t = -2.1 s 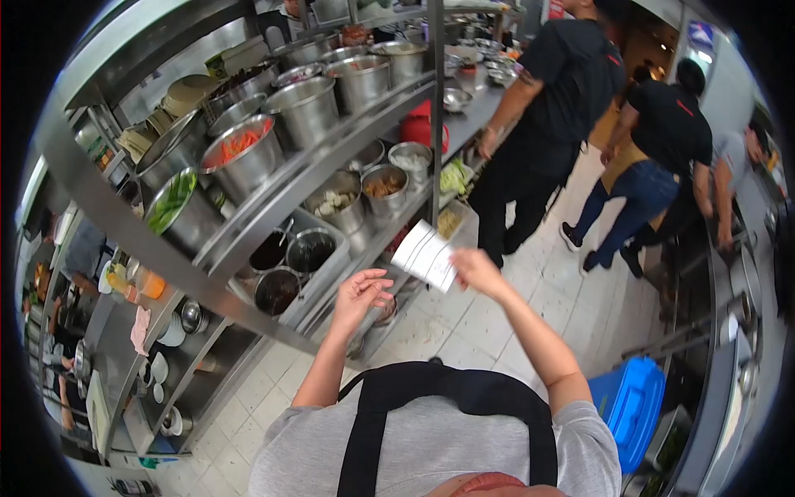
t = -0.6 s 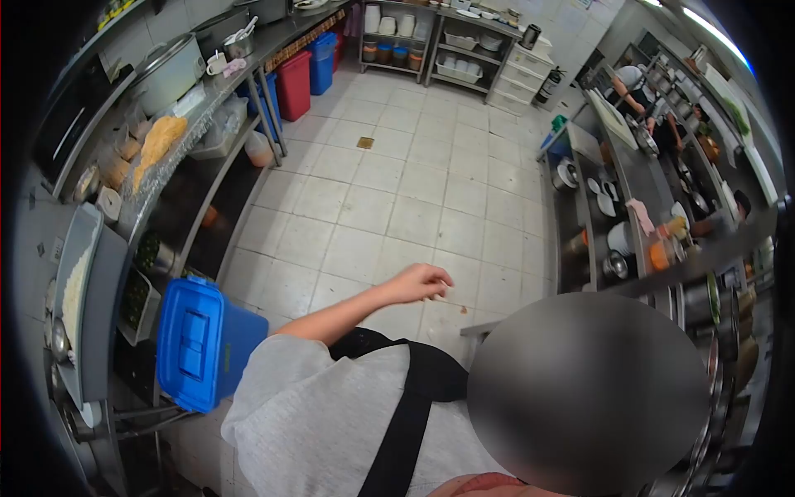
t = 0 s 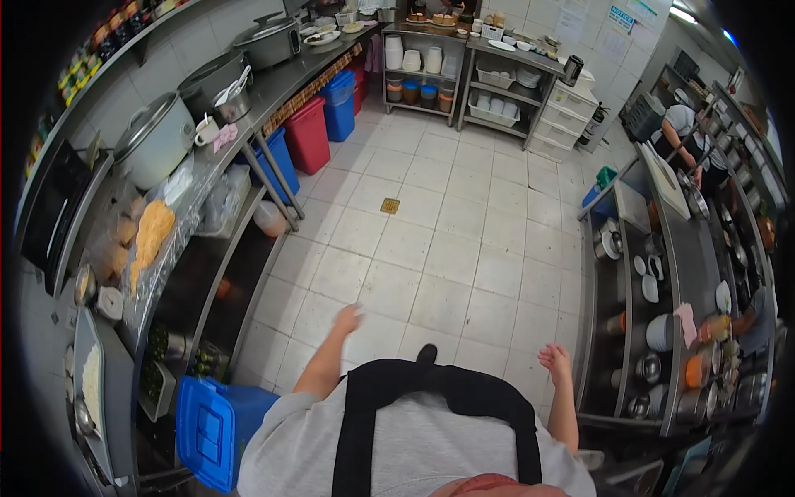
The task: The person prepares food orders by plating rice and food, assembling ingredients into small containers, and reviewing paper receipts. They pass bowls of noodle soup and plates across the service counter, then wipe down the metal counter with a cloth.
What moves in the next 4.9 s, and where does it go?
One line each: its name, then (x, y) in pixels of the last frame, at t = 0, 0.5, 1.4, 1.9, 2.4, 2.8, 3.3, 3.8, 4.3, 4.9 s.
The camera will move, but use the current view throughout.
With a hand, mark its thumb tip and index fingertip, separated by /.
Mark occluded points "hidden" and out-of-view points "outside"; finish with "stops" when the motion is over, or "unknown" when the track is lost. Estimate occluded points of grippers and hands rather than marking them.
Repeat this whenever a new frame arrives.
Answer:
white plate with napkin: (502, 46) (502, 46) (502, 46) (502, 46) (505, 48) (539, 103) (614, 160) (679, 225) (685, 236) (687, 235)
left hand: (364, 319)/(361, 310) (301, 325)/(299, 328) (384, 114)/(383, 117) (412, 79)/(412, 80) (493, 43)/(492, 42) (538, 102)/(542, 108) (613, 159)/(616, 165) (676, 221)/(676, 223) (677, 229)/(677, 228) (678, 230)/(679, 226)
right hand: (546, 352)/(546, 350) (459, 218)/(461, 217) (499, 139)/(500, 142) (510, 53)/(516, 58) (512, 54)/(518, 55) (540, 112)/(550, 118) (604, 162)/(607, 172) (683, 238)/(681, 243) (720, 296)/(717, 299) (713, 302)/(710, 304)

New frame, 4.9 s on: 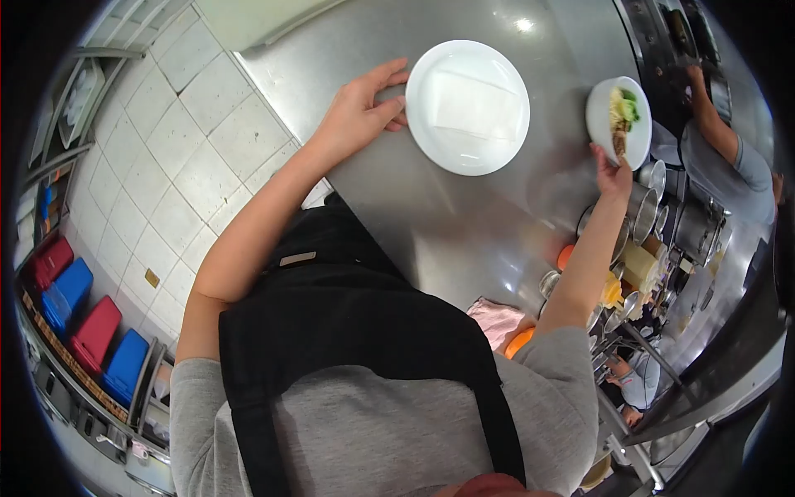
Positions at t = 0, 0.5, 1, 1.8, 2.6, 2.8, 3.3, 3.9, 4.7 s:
white bowl of noodles: (619, 123) (507, 116) (504, 113) (625, 99) hidden hidden hidden hidden hidden
left hand: (394, 101)/(402, 58) (232, 171)/(234, 127) (465, 124)/(438, 98) (147, 190)/(177, 180) (93, 260)/(98, 258) (102, 292)/(108, 291) (110, 295)/(116, 291) unknown
right hand: (615, 153)/(608, 143) (519, 176)/(512, 156) (529, 158)/(538, 143) (628, 133)/(626, 142) unknown

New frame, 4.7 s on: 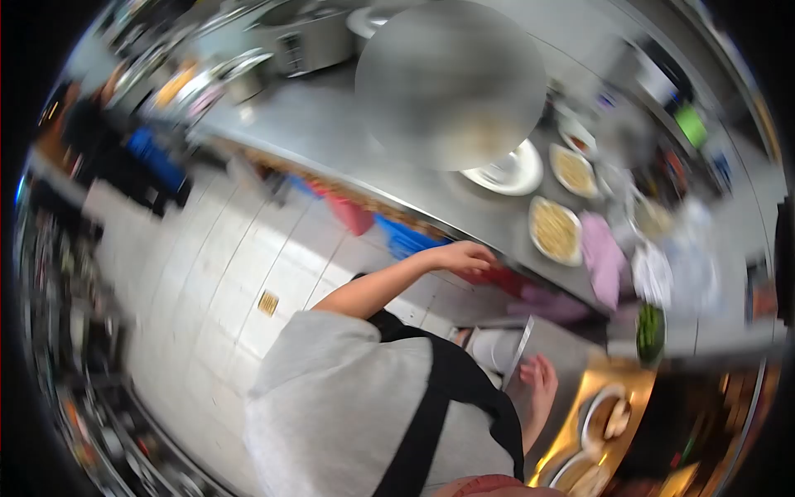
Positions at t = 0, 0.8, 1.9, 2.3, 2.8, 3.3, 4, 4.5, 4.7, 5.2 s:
white rice paddle: hidden (232, 62) (602, 269) (606, 232) (599, 232) (582, 235) (591, 238) (594, 224) (597, 189) (593, 159)
square dish of fried rice: (555, 230) (555, 230) (555, 230) (567, 212) stops
left hand: (487, 264)/(492, 259) (225, 72)/(226, 68) (528, 228)/(529, 207) (545, 221)/(538, 201) (562, 194)/(558, 181) (564, 191)/(561, 183) (585, 195)/(585, 200) (580, 174)/(583, 187) (579, 149)/(584, 158) (576, 134)/(579, 149)
right hand: (536, 365)/(538, 353) (389, 164)/(392, 165) (585, 271)/(582, 266) (596, 243)/(595, 238) (606, 249)/(610, 239) (584, 246)/(586, 235) (595, 254)/(598, 242) (603, 244)/(603, 233) (604, 209)/(604, 199) (602, 175)/(602, 167)

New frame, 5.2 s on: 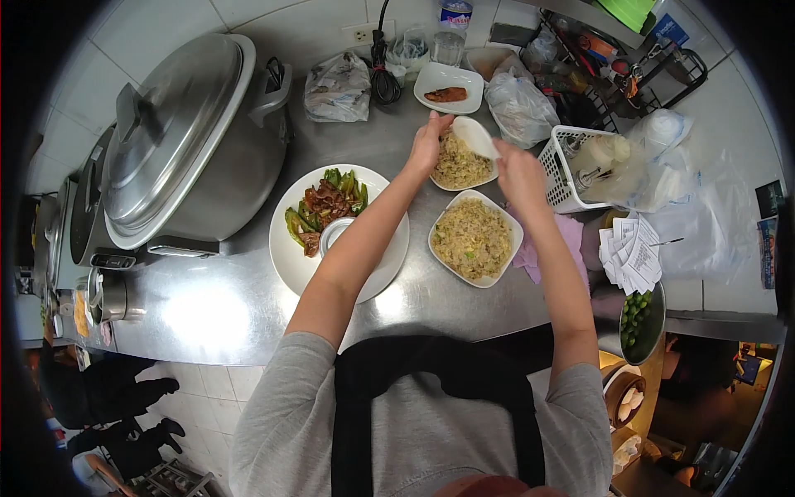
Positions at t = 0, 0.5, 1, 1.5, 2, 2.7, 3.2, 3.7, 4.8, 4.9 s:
white rice paddle: (477, 139) (459, 131) (492, 128) (540, 192) (539, 201) (479, 261) (479, 232) (463, 264) (483, 231) (479, 239)
square dish of fried rice: (475, 239) (475, 239) (475, 239) (475, 239) (475, 239) (475, 239) (475, 239) (475, 239) (474, 259) (473, 259)
left hand: (432, 110)/(451, 118) (413, 109)/(434, 113) (412, 110)/(427, 112) (500, 212)/(503, 205) (504, 204)/(504, 202) (444, 199)/(445, 183) (421, 242)/(409, 217) (405, 236)/(409, 219) (439, 232)/(443, 203) (439, 231)/(444, 204)
right hand: (503, 158)/(497, 142) (491, 154)/(482, 137) (518, 154)/(513, 136) (538, 219)/(545, 207) (542, 231)/(549, 218) (522, 278)/(505, 263) (513, 250)/(500, 235) (496, 274)/(491, 268) (528, 253)/(509, 237) (529, 254)/(509, 239)

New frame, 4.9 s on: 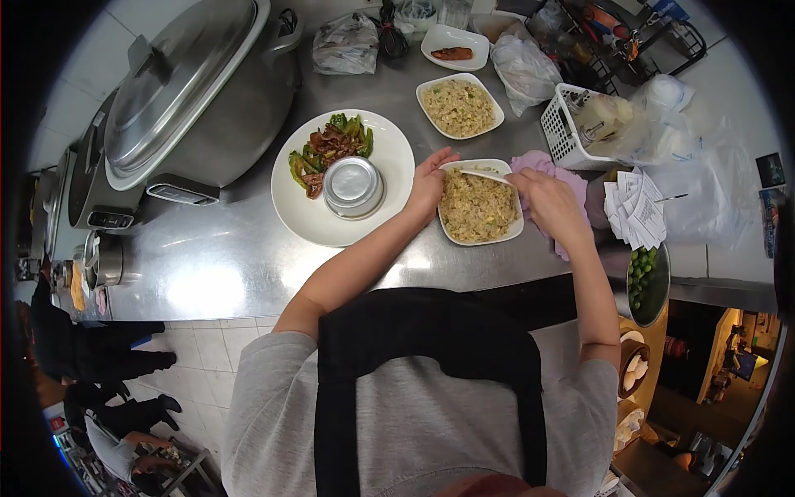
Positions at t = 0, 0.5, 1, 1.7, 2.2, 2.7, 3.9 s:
white rice paddle: (486, 176) (506, 197) (500, 200) (523, 209) (334, 181) (85, 286) hidden
square dish of fried rice: (479, 201) (482, 202) (485, 203) (481, 201) (478, 203) (478, 203) (525, 166)
left hand: (445, 174)/(449, 149) (443, 186)/(440, 159) (441, 174)/(444, 155) (442, 200)/(433, 183) (342, 264)/(355, 247) (99, 290)/(95, 290) (453, 129)/(448, 125)
right hand: (536, 194)/(516, 177) (531, 235)/(525, 213) (528, 239)/(521, 212) (541, 238)/(540, 215) (345, 246)/(350, 203) (246, 258)/(241, 233) (541, 214)/(543, 194)

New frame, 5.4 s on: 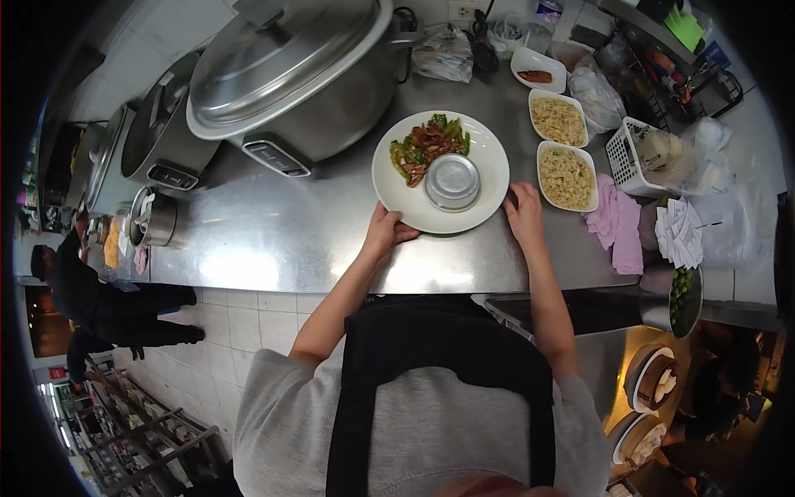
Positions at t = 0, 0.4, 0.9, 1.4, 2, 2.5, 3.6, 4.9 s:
plate of beef and greens with metal cup: (440, 171) (442, 172) (479, 161) stops
left hand: (401, 212)/(400, 198) (405, 214)/(405, 199) (502, 289)/(507, 260) outside (517, 455)/(555, 440) (589, 372)/(608, 357) (595, 374)/(606, 366) (595, 371)/(600, 365)
right hand: (512, 199)/(512, 187) (523, 234)/(525, 228) (420, 460)/(425, 458) (508, 451)/(507, 431) (516, 477)/(516, 458) (568, 436)/(576, 432) (600, 450)/(605, 447) (577, 466)/(585, 469)

